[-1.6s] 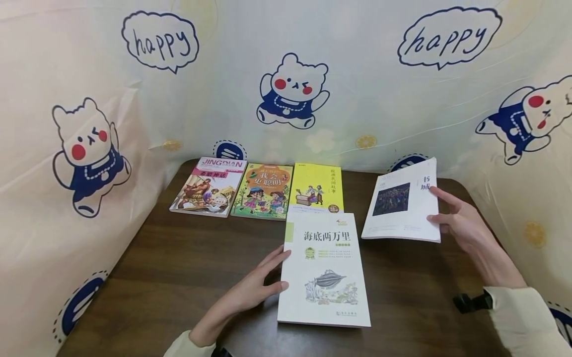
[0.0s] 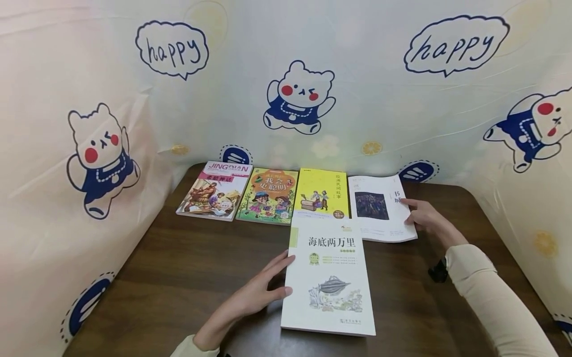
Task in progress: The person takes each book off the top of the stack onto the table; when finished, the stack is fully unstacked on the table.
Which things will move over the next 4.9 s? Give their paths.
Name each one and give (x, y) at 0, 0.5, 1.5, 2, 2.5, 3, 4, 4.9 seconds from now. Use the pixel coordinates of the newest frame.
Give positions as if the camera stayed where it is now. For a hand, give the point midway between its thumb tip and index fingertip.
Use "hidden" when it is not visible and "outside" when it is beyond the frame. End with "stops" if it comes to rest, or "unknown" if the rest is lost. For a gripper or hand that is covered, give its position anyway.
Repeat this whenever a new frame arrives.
white book with submarine drawing: (327, 272) (327, 272) (327, 272) (327, 272) (327, 272) (328, 272) (333, 272) (340, 276)
right hand: (397, 212) (396, 216) (398, 210) (383, 218) (347, 253) (340, 268) (345, 268) (353, 272)

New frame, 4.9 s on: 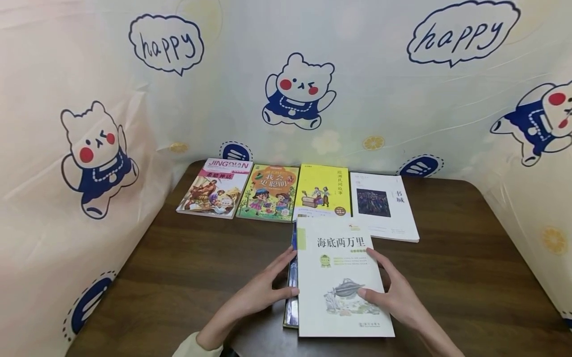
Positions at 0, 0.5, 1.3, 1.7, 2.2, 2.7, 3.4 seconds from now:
white book with submarine drawing: (341, 275) (349, 278) (362, 283) (386, 274) (414, 257) (436, 242) (447, 229)
right hand: (354, 271) (363, 273) (383, 273) (406, 266) (441, 254) (467, 239) (471, 221)

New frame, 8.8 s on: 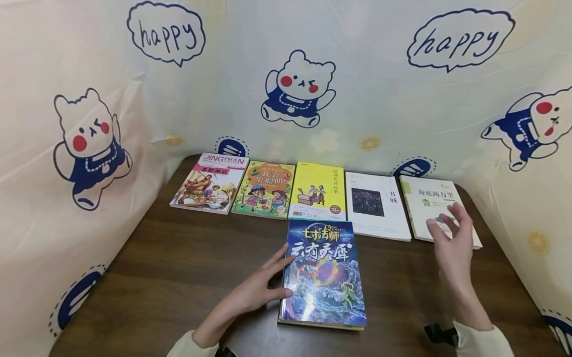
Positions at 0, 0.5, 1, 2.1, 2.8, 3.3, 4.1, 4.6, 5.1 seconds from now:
blue fantasy book: (322, 272) (322, 272) (322, 272) (327, 270) (334, 272) (343, 274) (372, 283) (402, 272) (435, 264)
right hand: (436, 211) (384, 229) (341, 249) (339, 256) (345, 257) (352, 259) (387, 267) (422, 256) (458, 250)

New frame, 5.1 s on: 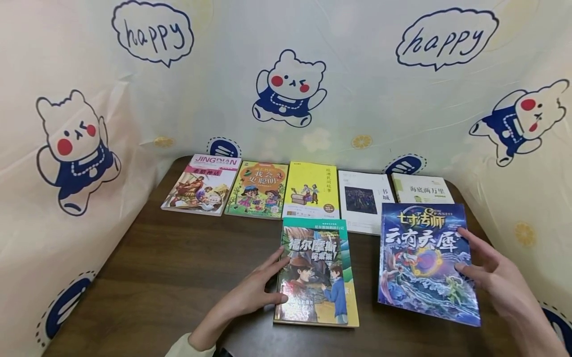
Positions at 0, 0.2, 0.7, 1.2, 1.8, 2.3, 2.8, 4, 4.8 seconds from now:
blue fantasy book: (427, 260) (437, 262) (450, 270) (452, 281) (460, 288) (461, 285) (458, 282) stops
right hand: (449, 245) (459, 246) (472, 253) (473, 264) (479, 273) (475, 268) (470, 268) (473, 270) (450, 254)

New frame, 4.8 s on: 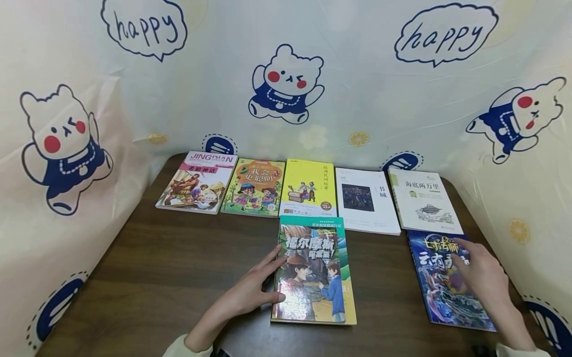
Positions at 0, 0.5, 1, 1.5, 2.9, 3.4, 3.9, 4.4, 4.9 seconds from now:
Sherlock Holmes cartoon book: (310, 273) (310, 273) (310, 273) (310, 273) (313, 272) (323, 275) (334, 283) (353, 286) (375, 284)
right hand: (448, 252) (411, 247) (369, 250) (335, 257) (327, 262) (334, 265) (345, 272) (369, 275) (392, 273)

